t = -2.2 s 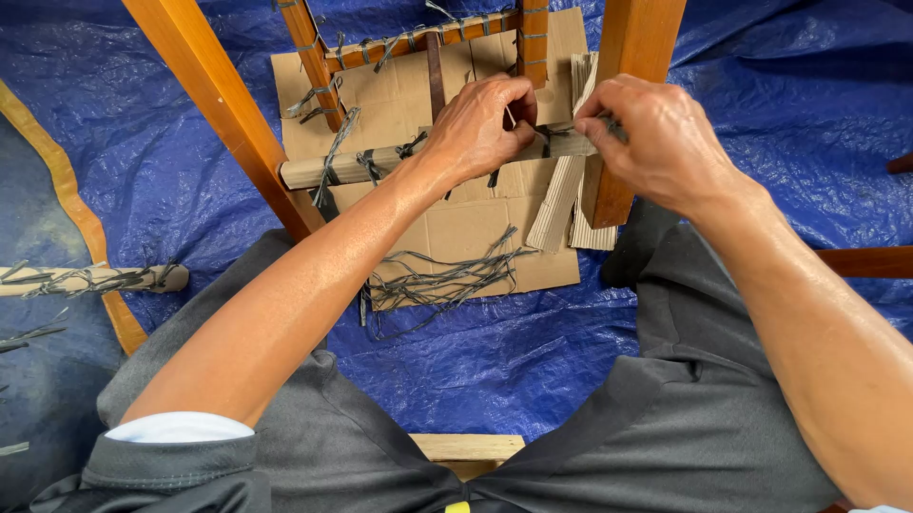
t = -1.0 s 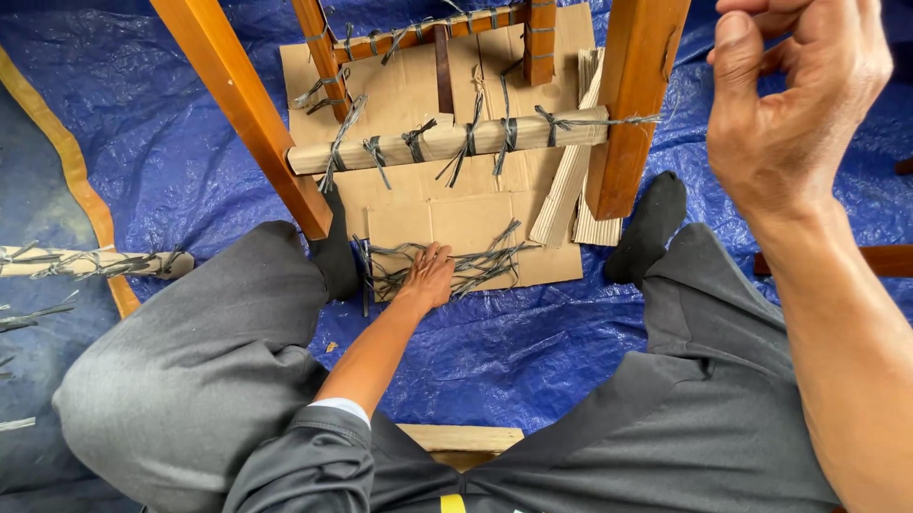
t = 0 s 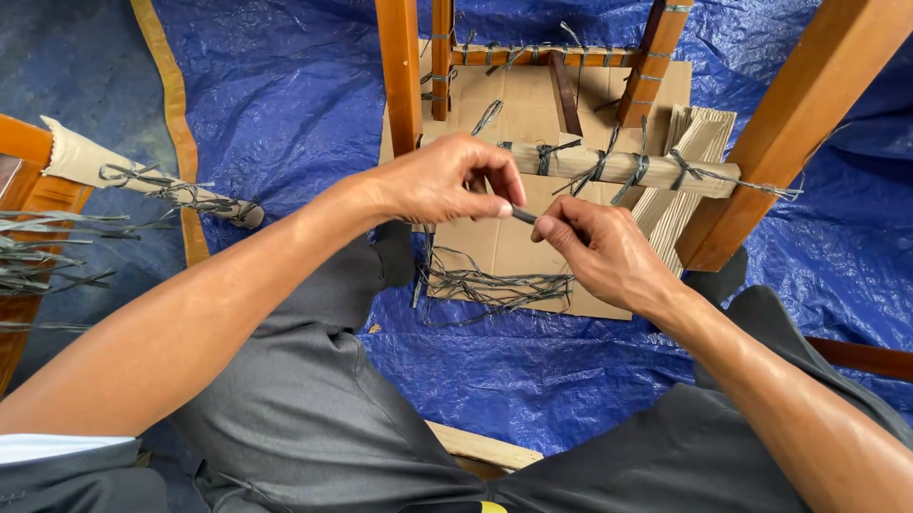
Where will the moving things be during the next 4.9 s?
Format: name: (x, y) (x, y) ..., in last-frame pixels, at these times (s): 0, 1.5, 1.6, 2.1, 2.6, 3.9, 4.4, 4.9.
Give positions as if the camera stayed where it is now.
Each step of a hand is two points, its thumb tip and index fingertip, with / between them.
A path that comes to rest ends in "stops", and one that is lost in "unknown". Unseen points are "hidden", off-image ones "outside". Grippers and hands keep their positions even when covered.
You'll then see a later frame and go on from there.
gray plastic string: (522, 215) (525, 241) (539, 239) (619, 238) (699, 237) (743, 129) (726, 135) (723, 135)
long corrugated cardboard strip: (662, 197) (596, 244) (595, 248) (689, 280) (769, 170) (748, 114) (743, 114) (741, 119)
left hand: (505, 211)/(517, 204) (538, 245)/(527, 243) (552, 243)/(556, 228) (637, 214)/(659, 205) (782, 187)/(759, 165) (790, 38)/(764, 50) (767, 72)/(745, 70) (762, 73)/(745, 77)
right hand: (539, 215)/(542, 243) (603, 312)/(593, 290) (615, 312)/(608, 295) (836, 228)/(839, 209) outside (787, 124)/(810, 93) (790, 130)/(791, 99) (780, 113)/(789, 96)

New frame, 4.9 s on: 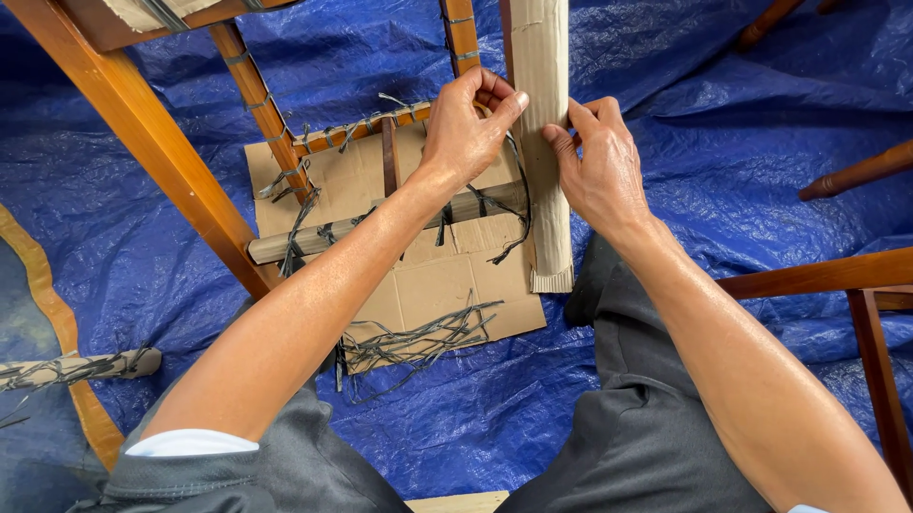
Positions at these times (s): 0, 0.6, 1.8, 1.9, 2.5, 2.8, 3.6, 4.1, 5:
gray plastic string: (518, 160) (531, 125) (563, 53) (561, 21) outside outside (551, 8) outside outside
long corrugated cardboard strip: (545, 131) (547, 125) (546, 121) (547, 115) (549, 82) (560, 86) (562, 112) (540, 116) (543, 112)
left hand: (522, 100)/(512, 107) (550, 21)/(534, 48) (551, 51)/(516, 59) (539, 18)/(504, 27) outside outside (487, 6)/(497, 34) (466, 13)/(469, 36) outside/(475, 22)
right hand: (552, 129)/(557, 110) (541, 115)/(566, 108) (577, 38)/(580, 60) (589, 10)/(587, 32) outside outside outside (542, 12)/outside outside

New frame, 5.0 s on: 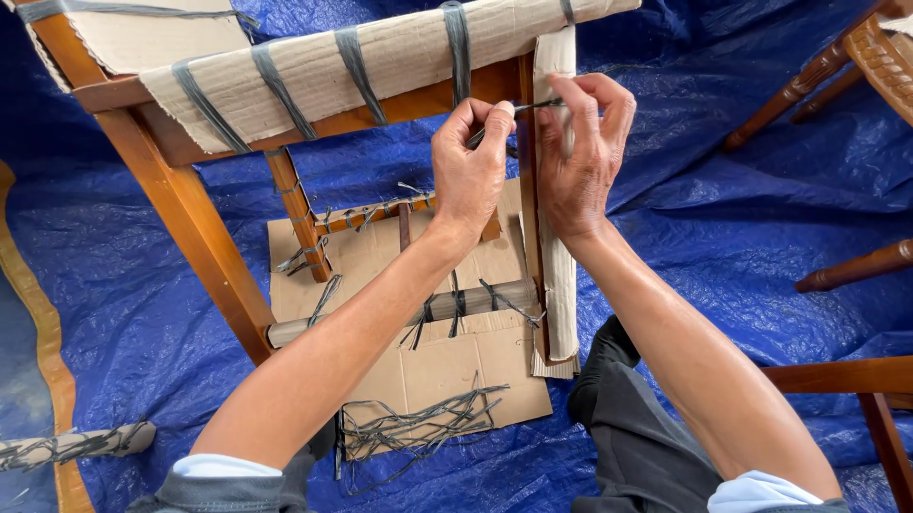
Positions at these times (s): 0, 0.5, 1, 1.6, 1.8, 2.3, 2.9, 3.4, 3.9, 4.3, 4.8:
gray plastic string: (536, 105) (543, 82) (548, 87) (574, 115) (579, 112) (590, 97) (564, 85) (556, 109) (547, 104) (533, 124) (555, 126)
left hand: (505, 110)/(506, 136) (501, 124)/(502, 109) (518, 135)/(526, 150) (551, 115)/(574, 132) (570, 105)/(587, 113) (521, 109)/(532, 117) (526, 114)/(512, 116) (551, 119)/(537, 118) (512, 133)/(542, 107) (513, 129)/(519, 127) (535, 107)/(540, 134)
right hand: (540, 109)/(550, 78) (548, 92)/(553, 91) (554, 95)/(562, 95) (603, 96)/(594, 98) (608, 92)/(602, 96) (614, 81)/(603, 80) (562, 97)/(561, 97) (545, 122)/(548, 123) (545, 112)/(553, 134) (531, 133)/(538, 126) (540, 125)/(550, 126)

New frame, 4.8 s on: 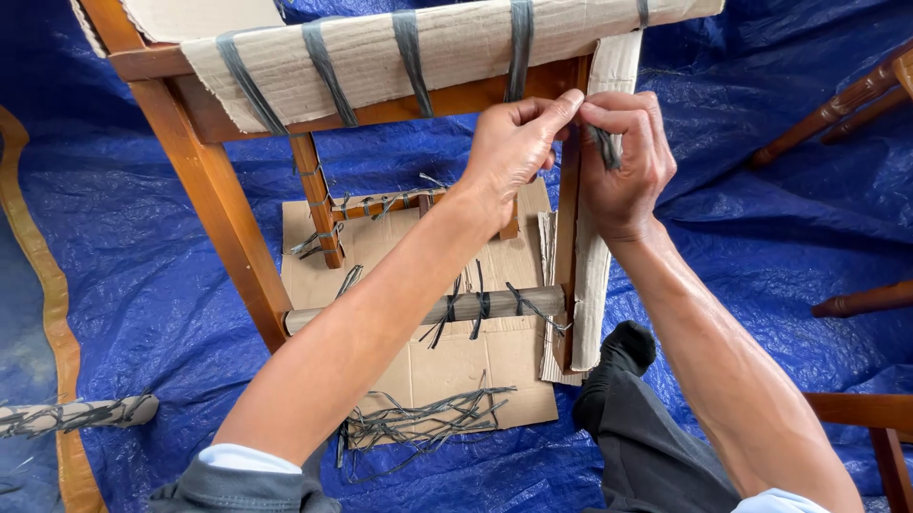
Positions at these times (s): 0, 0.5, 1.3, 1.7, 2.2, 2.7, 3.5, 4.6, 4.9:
gray plastic string: (591, 120) (571, 107) (590, 100) (582, 102) (578, 103) (576, 91) (589, 108) (599, 117) (606, 116)
left hand: (573, 99)/(574, 127) (544, 110)/(545, 113) (560, 107)/(563, 100) (555, 108)/(556, 101) (548, 124)/(562, 109) (570, 100)/(566, 101) (576, 122)/(576, 121) (579, 122)/(596, 45) (588, 117)/(596, 68)
right hand: (576, 117)/(587, 119) (597, 100)/(608, 108) (624, 92)/(640, 100) (604, 102)/(610, 108) (596, 85)/(607, 94) (582, 103)/(583, 107) (601, 91)/(600, 106) (604, 125)/(603, 115) (613, 113)/(607, 99)

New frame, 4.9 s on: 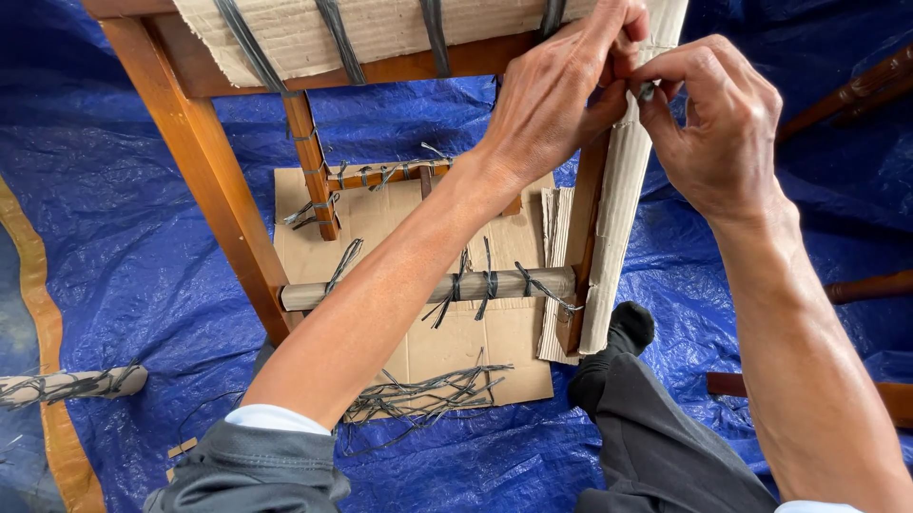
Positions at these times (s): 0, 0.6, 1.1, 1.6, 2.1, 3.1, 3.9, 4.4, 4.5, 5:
gray plastic string: (641, 87) (649, 78) (643, 67) (645, 70) hidden hidden hidden hidden hidden (680, 46)
gray plastic string: hidden hidden hidden hidden hidden hidden (471, 381) (546, 327) (562, 313) (693, 188)
left hand: (620, 87)/(639, 29) (627, 64)/(648, 56) (611, 63)/(630, 45) (603, 65)/(623, 46) (547, 134)/(537, 137) (399, 350)/(400, 338) (469, 371)/(469, 373) (537, 318)/(549, 313) (554, 306)/(569, 303) (591, 129)/(594, 150)
right hand: (646, 85)/(642, 68) (645, 57)/(658, 67) (663, 64)/(664, 69) (671, 67)/(673, 71) (669, 144)/(669, 145) (650, 323)/(647, 317) (588, 265)/(585, 270) (557, 265)/(528, 271) (572, 251)/(545, 247) (679, 148)/(662, 147)

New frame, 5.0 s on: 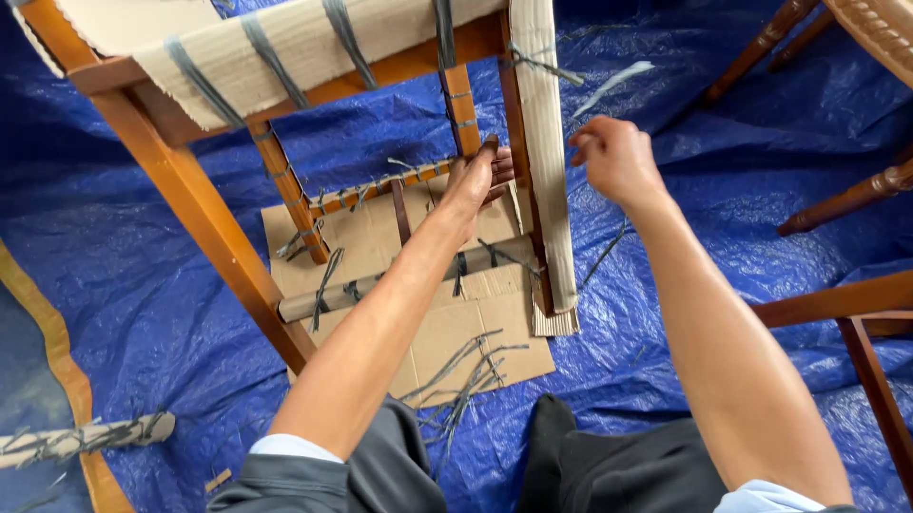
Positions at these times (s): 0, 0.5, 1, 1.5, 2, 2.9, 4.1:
gray plastic string: (606, 171) (501, 125) (492, 103) (502, 110) (508, 137) (511, 129) (514, 107)
left hand: (497, 139)/(511, 155) (484, 112)/(491, 111) (455, 105)/(464, 97) (464, 119)/(472, 108) (527, 133)/(534, 118) (497, 106)/(502, 133) (444, 105)/(444, 104)
right hand: (584, 139)/(571, 140) (550, 120)/(542, 128) (574, 117)/(559, 96) (549, 105)/(539, 101) (503, 125)/(507, 132) (500, 113)/(505, 120) (525, 112)/(525, 101)

